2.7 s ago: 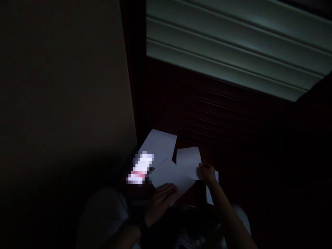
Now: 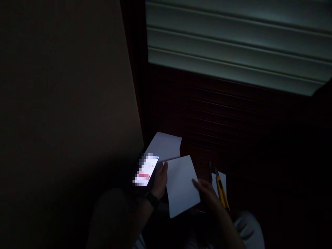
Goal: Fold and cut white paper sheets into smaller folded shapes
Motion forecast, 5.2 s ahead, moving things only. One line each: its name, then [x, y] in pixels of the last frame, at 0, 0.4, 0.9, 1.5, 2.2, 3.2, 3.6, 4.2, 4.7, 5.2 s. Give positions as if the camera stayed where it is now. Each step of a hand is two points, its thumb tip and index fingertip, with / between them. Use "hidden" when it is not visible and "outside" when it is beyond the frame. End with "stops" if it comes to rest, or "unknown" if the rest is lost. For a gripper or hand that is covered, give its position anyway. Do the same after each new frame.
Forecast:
white paper sheets, stacked together: [182, 185] [187, 184] [188, 186] [187, 188] [187, 188] [193, 173] [194, 168] [198, 171] [191, 192] [192, 193]
left hand: [168, 164]/[171, 163] [172, 163]/[173, 164] [170, 166]/[171, 165] [169, 166]/[171, 168] [169, 166]/[169, 170] [177, 172]/[177, 177] [182, 188]/[181, 188] [177, 192]/[177, 184] [172, 172]/[176, 174] [172, 175]/[175, 178]
right hand: [199, 183]/[195, 184] [200, 185]/[198, 189] [201, 186]/[198, 188] [200, 187]/[197, 187] [202, 185]/[198, 189] [207, 180]/[204, 180] [208, 176]/[204, 175] [211, 180]/[208, 179] [204, 188]/[200, 189] unknown

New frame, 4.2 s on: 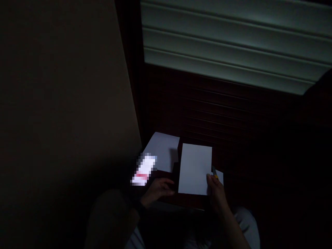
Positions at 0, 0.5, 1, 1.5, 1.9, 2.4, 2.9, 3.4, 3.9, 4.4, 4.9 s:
white paper sheets, stacked together: [196, 169] [188, 191] [189, 191] [191, 191] [194, 193] [193, 197] [184, 183] [185, 182] [190, 193] stops
left hand: [174, 191]/[174, 183] [170, 171]/[173, 173] [170, 175]/[172, 178] [169, 176]/[172, 178] [170, 178]/[174, 175] [168, 171]/[170, 168] [177, 173]/[175, 176] [180, 172]/[178, 176] [185, 176]/[183, 180] [176, 169]/[180, 173] [185, 180]/[184, 174]
right hand: [208, 178]/[205, 178] [201, 186]/[197, 187] unknown

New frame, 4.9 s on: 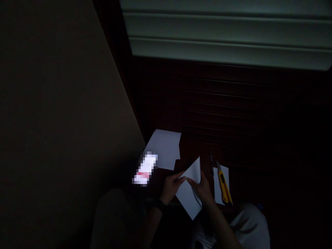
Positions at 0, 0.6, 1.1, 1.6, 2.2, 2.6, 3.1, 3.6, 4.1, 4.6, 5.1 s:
white paper sheets, stacked together: [190, 191] [189, 190] [188, 191] [188, 191] [188, 192] [187, 193] [187, 198] [185, 202] [184, 203] [181, 197] [180, 199]
left hand: [185, 178]/[185, 171] [183, 178]/[185, 171] [183, 178]/[185, 171] [183, 178]/[185, 172] [183, 178]/[186, 173] [183, 177]/[185, 174] [185, 173]/[187, 168] [183, 177]/[185, 172] [185, 178]/[187, 173] [181, 179]/[184, 172] [176, 181]/[183, 173]
right hand: [190, 178]/[195, 168] [188, 178]/[193, 169] [191, 178]/[193, 170] [190, 179]/[193, 172] [190, 179]/[193, 171] [190, 181]/[192, 172] [186, 183]/[188, 173] [188, 170]/[186, 170] [190, 172]/[188, 173] [190, 169]/[189, 167] [189, 170]/[189, 168]

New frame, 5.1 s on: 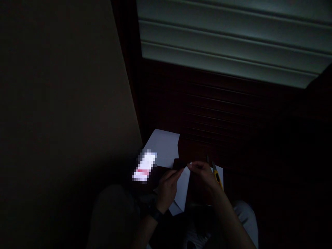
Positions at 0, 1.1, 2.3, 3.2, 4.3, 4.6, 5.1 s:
left hand: [177, 176]/[184, 169] [185, 173]/[183, 165] [180, 170]/[182, 164] stops
right hand: [190, 166]/[190, 165] [187, 163]/[186, 164] [187, 169]/[184, 166] [187, 163]/[187, 163] [186, 170]/[185, 171] [187, 169]/[186, 173] [187, 172]/[186, 178]

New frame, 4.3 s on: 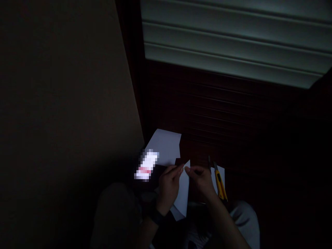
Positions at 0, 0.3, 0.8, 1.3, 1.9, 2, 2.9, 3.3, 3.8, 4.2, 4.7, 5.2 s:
right hand: [188, 169]/[187, 170] [189, 168]/[188, 172] [189, 172]/[187, 177] [190, 168]/[189, 168] [190, 162]/[190, 164] [190, 162]/[190, 164] [189, 163]/[190, 165] [189, 163]/[190, 165] [193, 161]/[193, 161] [190, 164]/[189, 168] stops

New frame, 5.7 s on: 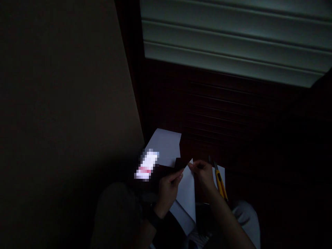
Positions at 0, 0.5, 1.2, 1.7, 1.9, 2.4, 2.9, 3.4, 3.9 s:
left hand: [182, 176]/[185, 169] [183, 177]/[185, 171] [181, 175]/[183, 169] [182, 176]/[183, 169] [181, 175]/[182, 169] [182, 174]/[182, 169] [181, 174]/[182, 174] [181, 174]/[182, 177] [183, 176]/[182, 181]
right hand: [192, 164]/[193, 168] [192, 162]/[193, 167] [193, 164]/[192, 170] [192, 166]/[192, 173] [192, 167]/[191, 176] [191, 167]/[190, 175] [190, 171]/[189, 178] [190, 171]/[192, 181] [190, 169]/[191, 178]

